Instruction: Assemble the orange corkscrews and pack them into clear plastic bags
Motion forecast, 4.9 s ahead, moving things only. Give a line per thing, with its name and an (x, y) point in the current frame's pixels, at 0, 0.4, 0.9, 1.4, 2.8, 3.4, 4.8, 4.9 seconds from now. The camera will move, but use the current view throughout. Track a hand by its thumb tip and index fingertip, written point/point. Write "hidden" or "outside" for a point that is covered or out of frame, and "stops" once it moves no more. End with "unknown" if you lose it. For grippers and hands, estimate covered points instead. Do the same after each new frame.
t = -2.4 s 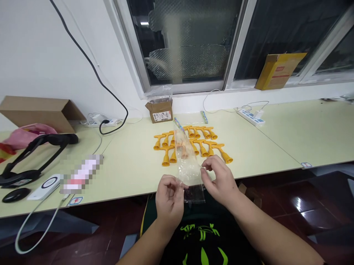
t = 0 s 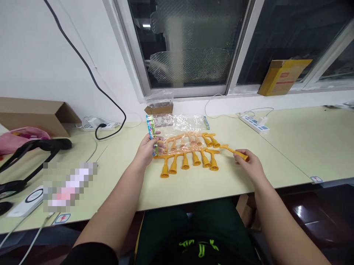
clear plastic bag with colorful header: (178, 135) (176, 140) (182, 141) (184, 143) (191, 144) (189, 148) (188, 170) (186, 169)
orange corkscrew: (235, 152) (209, 135) (195, 133) (187, 137) (187, 133) (174, 139) (170, 163) (170, 163)
orange corkscrew: (213, 160) (213, 160) (213, 160) (213, 160) (213, 160) (213, 160) (196, 141) (192, 145)
left hand: (160, 139)/(159, 134) (161, 141)/(161, 137) (170, 142)/(167, 137) (177, 148)/(174, 139) (170, 147)/(181, 142) (170, 142)/(166, 142) (181, 153)/(184, 146) (181, 151)/(184, 145)
right hand: (234, 154)/(235, 152) (214, 139)/(215, 134) (202, 136)/(205, 129) (196, 141)/(199, 135) (204, 133)/(203, 134) (212, 133)/(207, 134) (203, 137)/(201, 128) (201, 141)/(197, 133)

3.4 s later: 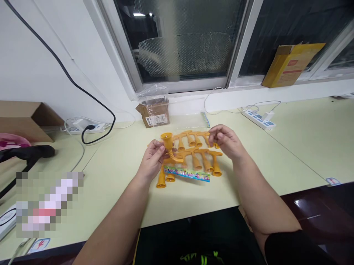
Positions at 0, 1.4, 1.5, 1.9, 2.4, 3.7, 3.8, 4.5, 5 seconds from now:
clear plastic bag with colorful header: (188, 153) (188, 180) (186, 179) (180, 177) (179, 165) (179, 172) (180, 171) (182, 176) (179, 179)
orange corkscrew: (169, 146) (170, 177) (169, 178) (168, 173) (164, 165) (167, 172) stops
orange corkscrew: (216, 164) (197, 147) (192, 152) (182, 162) (186, 164) (185, 173) (186, 172) (185, 177) (181, 184)
orange corkscrew: (207, 162) (207, 162) (207, 162) (207, 162) (207, 162) (194, 134) (193, 132) (178, 154) (188, 158)
left hand: (165, 147)/(161, 147) (179, 160)/(182, 150) (179, 158)/(182, 149) (170, 149)/(171, 152) (157, 146)/(158, 149) (163, 154)/(164, 157) (164, 155)/(164, 158) (171, 163)/(163, 158) (168, 157)/(162, 156)
right hand: (215, 135)/(208, 135) (206, 141)/(202, 130) (203, 146)/(198, 136) (193, 163)/(182, 150) (212, 131)/(211, 128) (208, 139)/(207, 129) (207, 138)/(207, 129) (194, 152)/(190, 148) (200, 154)/(196, 154)

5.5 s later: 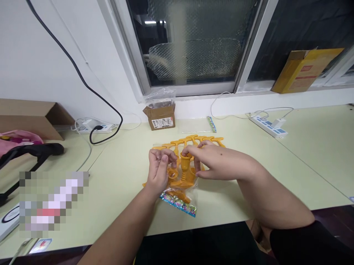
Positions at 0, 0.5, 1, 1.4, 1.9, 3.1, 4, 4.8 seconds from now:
clear plastic bag with colorful header: (181, 188) (183, 178) (192, 168) (204, 173) (187, 155) (177, 156) hidden (182, 158)
orange corkscrew: (173, 177) (174, 174) (179, 170) hidden hidden hidden hidden hidden
orange corkscrew: (185, 167) (189, 167) (192, 163) hidden hidden hidden hidden hidden
orange corkscrew: hidden hidden hidden hidden hidden (250, 135) (201, 136) (189, 143)
left hand: (166, 156)/(161, 160) (166, 153)/(160, 157) (165, 147)/(161, 153) (164, 132)/(167, 137) (177, 172)/(182, 161) (162, 142)/(171, 144) unknown
right hand: (199, 173)/(185, 162) (198, 164)/(191, 167) (203, 155)/(202, 160) (206, 134)/(204, 137) (205, 133)/(203, 131) (252, 139)/(255, 134) (210, 134)/(205, 129) (196, 142)/(190, 135)

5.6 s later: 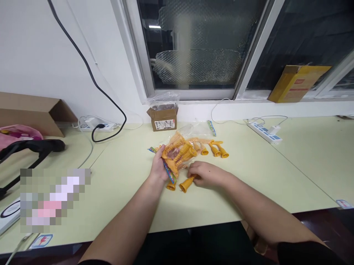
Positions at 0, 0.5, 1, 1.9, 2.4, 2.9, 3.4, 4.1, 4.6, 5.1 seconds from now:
clear plastic bag with colorful header: (177, 155) (178, 152) (182, 156) (186, 156) (184, 156) (171, 148) (185, 143) (196, 161) (222, 167) (267, 159)
orange corkscrew: (188, 182) (230, 134) (208, 138) (192, 148) (188, 149) hidden hidden hidden hidden hidden
left hand: (166, 145)/(175, 145) (169, 145)/(177, 144) (173, 146)/(181, 146) (179, 152)/(178, 147) (182, 155)/(177, 145) (167, 146)/(169, 141) (165, 148)/(169, 144) unknown
right hand: (197, 179)/(190, 180) (228, 137)/(230, 120) (212, 140)/(209, 135) (204, 149)/(202, 145) (201, 150)/(198, 144) (205, 145)/(203, 137) (201, 125)/(199, 131) (196, 142)/(194, 142) (230, 148)/(225, 152) (266, 140)/(263, 139)

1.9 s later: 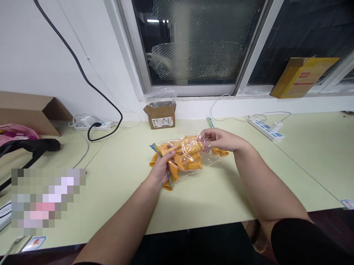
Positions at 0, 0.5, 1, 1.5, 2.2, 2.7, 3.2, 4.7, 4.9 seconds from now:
clear plastic bag with colorful header: (183, 156) (181, 156) (167, 147) (182, 142) (193, 161) (221, 166) (268, 157) (277, 158) (277, 158)
clear plastic bag with colorful header: (196, 124) (196, 124) (196, 124) (196, 124) (196, 124) (196, 124) (196, 124) (192, 128) (186, 149)
left hand: (176, 152)/(175, 146) (179, 154)/(174, 144) (164, 145)/(166, 139) (161, 148)/(165, 143) unknown
right hand: (202, 148)/(200, 144) (198, 149)/(195, 143) (203, 144)/(201, 136) (199, 123)/(196, 129) (193, 142)/(191, 141) (229, 147)/(224, 151) (267, 138)/(264, 136) (210, 138)/(214, 132) (204, 154)/(203, 142)

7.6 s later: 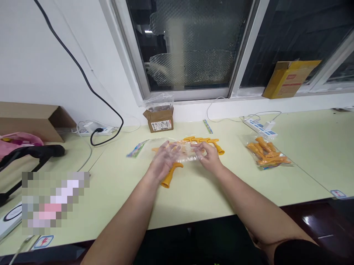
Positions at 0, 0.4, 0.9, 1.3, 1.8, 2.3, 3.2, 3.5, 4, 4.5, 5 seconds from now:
clear plastic bag with colorful header: (166, 150) (169, 148) (165, 147) (169, 136) (175, 143) (183, 148) (164, 146) (164, 145) (172, 148) (183, 152) (182, 153)
orange corkscrew: (218, 147) (218, 147) (218, 147) (218, 147) (218, 147) (218, 147) (218, 147) (223, 139) (192, 144) (181, 150) (180, 149)
left hand: (172, 148)/(169, 142) (164, 143)/(172, 143) (165, 145)/(160, 143) (170, 148)/(162, 143) (172, 149)/(166, 142) (181, 155)/(178, 145) (152, 146)/(156, 147) (152, 145)/(155, 147) (160, 145)/(163, 142) (173, 148)/(178, 144) (177, 149)/(180, 147)
right hand: (195, 150)/(197, 153) (194, 154)/(189, 156) (195, 152)/(191, 150) (194, 146)/(195, 146) (192, 157)/(186, 148) (202, 149)/(184, 145) (218, 151)/(220, 147) (222, 140)/(226, 138) (198, 149)/(199, 142) (192, 153)/(191, 148) (189, 152)/(187, 149)

